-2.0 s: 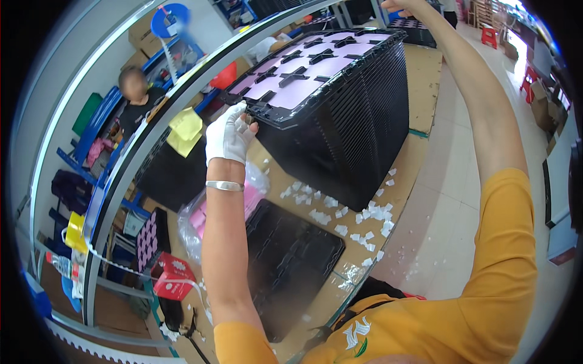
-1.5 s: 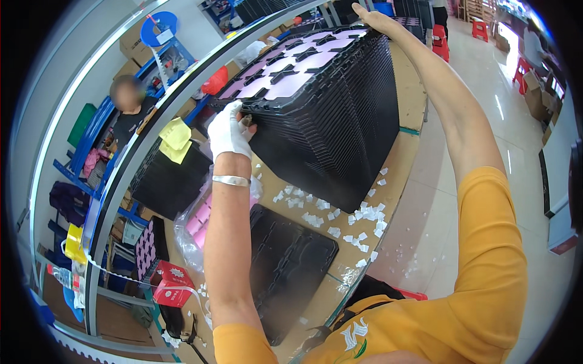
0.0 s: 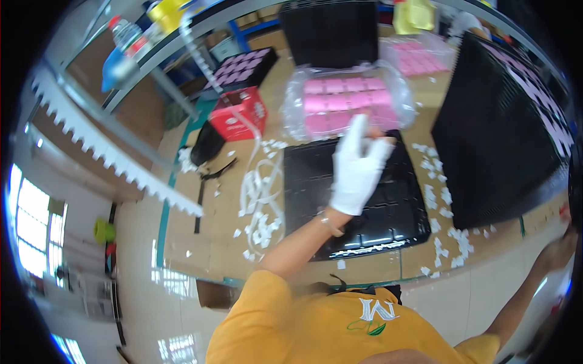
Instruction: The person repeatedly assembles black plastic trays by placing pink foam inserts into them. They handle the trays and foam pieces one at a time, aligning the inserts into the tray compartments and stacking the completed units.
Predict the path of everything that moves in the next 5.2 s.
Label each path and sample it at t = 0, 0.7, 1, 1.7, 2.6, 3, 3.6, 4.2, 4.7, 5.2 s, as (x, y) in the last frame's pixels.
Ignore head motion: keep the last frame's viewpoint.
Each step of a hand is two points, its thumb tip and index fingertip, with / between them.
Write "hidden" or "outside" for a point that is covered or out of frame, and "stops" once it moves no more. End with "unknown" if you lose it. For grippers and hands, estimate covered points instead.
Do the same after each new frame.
long white strip of adhesive tabs: (217, 86) (252, 94) (249, 100) (239, 110) (235, 107) (230, 106) (214, 109) (216, 118) (224, 122) (225, 112)
left hand: (384, 140)/(367, 114) (264, 126)/(258, 111) (263, 135)/(255, 121) (247, 127)/(243, 122) (241, 127)/(246, 121) (241, 134)/(243, 125) (226, 141)/(228, 131) (226, 145)/(227, 132) (232, 136)/(235, 128) (236, 141)/(239, 133)

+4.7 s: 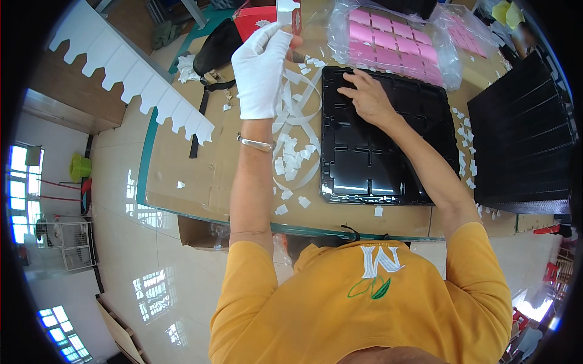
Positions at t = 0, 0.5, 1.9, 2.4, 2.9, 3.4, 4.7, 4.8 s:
long white strip of adhesive tabs: (286, 9) (290, 2) hidden outside outside outside outside outside
small white adhesive tab: hidden hidden hidden outside (376, 28) (439, 104) hidden hidden
left hand: (289, 30)/(290, 24) (288, 40)/(290, 32) (266, 7)/(272, 4) (281, 17)/(288, 16) (266, 16)/(269, 8) (262, 8)/(264, 10) (266, 16)/(265, 8) (271, 16)/(270, 6)
right hand: (357, 97)/(341, 88) (333, 53)/(325, 43) (344, 168)/(346, 159) outside/(294, 5) (378, 26)/(381, 37) (437, 101)/(437, 100) outside outside/(329, 4)

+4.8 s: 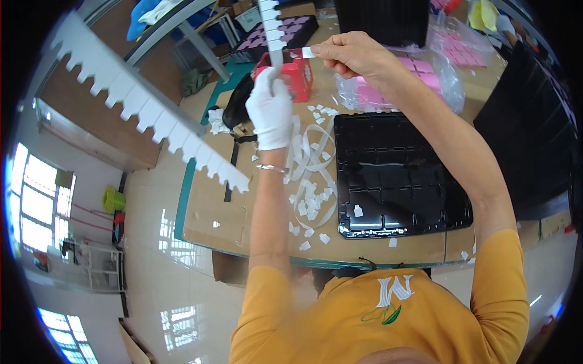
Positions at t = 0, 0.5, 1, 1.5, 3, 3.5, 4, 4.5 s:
long white strip of adhesive tabs: (272, 32) (247, 29) (284, 33) stops
small white adhesive tab: (309, 53) (463, 200) (454, 199) stops
left hand: (277, 79)/(276, 70) (258, 73)/(261, 71) (254, 126)/(240, 117) (346, 211)/(340, 196) (345, 199)/(342, 190) stops
right hand: (309, 54)/(319, 64) (464, 198)/(468, 194) (466, 204)/(460, 193) (458, 203)/(457, 195) (445, 125)/(441, 127) (448, 131)/(443, 129) (445, 129)/(439, 128) (443, 128)/(442, 128)

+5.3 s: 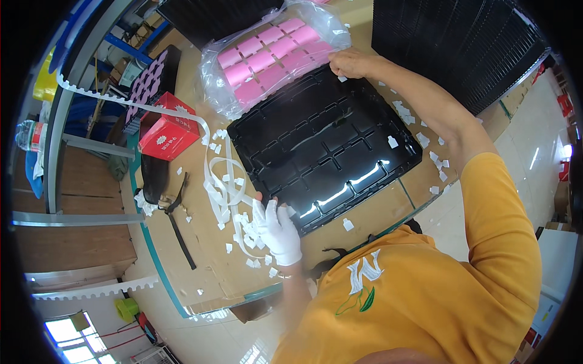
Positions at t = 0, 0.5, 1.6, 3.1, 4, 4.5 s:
small white adhesive tab: (343, 78) (364, 83) hidden hidden hidden hidden
right hand: (342, 71)/(343, 71) (373, 78)/(370, 78) (346, 81)/(351, 71) (347, 71)/(346, 72) (385, 71)/(386, 70) (341, 74)/(342, 67)

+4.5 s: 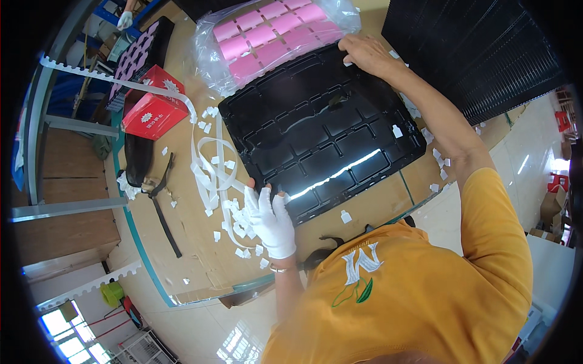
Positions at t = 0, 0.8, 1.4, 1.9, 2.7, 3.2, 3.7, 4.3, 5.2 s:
small white adhesive tab: (397, 131) (397, 131) (397, 131) (394, 130) (424, 107) hidden hidden hidden hidden
right hand: (345, 56)/(347, 50) (395, 102)/(388, 100) (408, 123)/(403, 121) (400, 119)/(402, 117) (439, 107)/(431, 101) (344, 54)/(343, 53) (347, 57)/(354, 50) (340, 61)/(338, 47) (345, 52)/(343, 52)

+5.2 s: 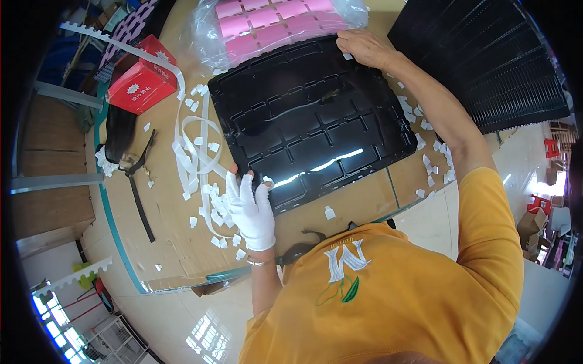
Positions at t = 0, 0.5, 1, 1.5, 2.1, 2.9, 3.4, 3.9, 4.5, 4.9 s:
small white adhesive tab: (268, 181) (268, 181) (268, 181) (268, 181) (269, 186) (293, 207) hidden hidden hidden hidden
pink foam insert sheet: (278, 21) (278, 21) (278, 21) (278, 21) (278, 21) (278, 21) (278, 21) (278, 21) (278, 5) (279, 4)
left hand: (262, 185)/(250, 176) (250, 191)/(242, 180) (268, 195)/(249, 183) (273, 194)/(249, 181) (273, 195)/(251, 183) (270, 194)/(250, 183) (201, 143)/(194, 131) (247, 58)/(237, 49) (241, 54)/(238, 56) (239, 50)/(235, 51)
right hand: (349, 47)/(346, 47) (411, 89)/(401, 76) (279, 166)/(272, 166) (287, 175)/(278, 172) (281, 174)/(278, 172) (321, 187)/(309, 189) (402, 67)/(399, 60) (339, 28)/(333, 14) (329, 13)/(335, 9) (330, 6)/(337, 7)

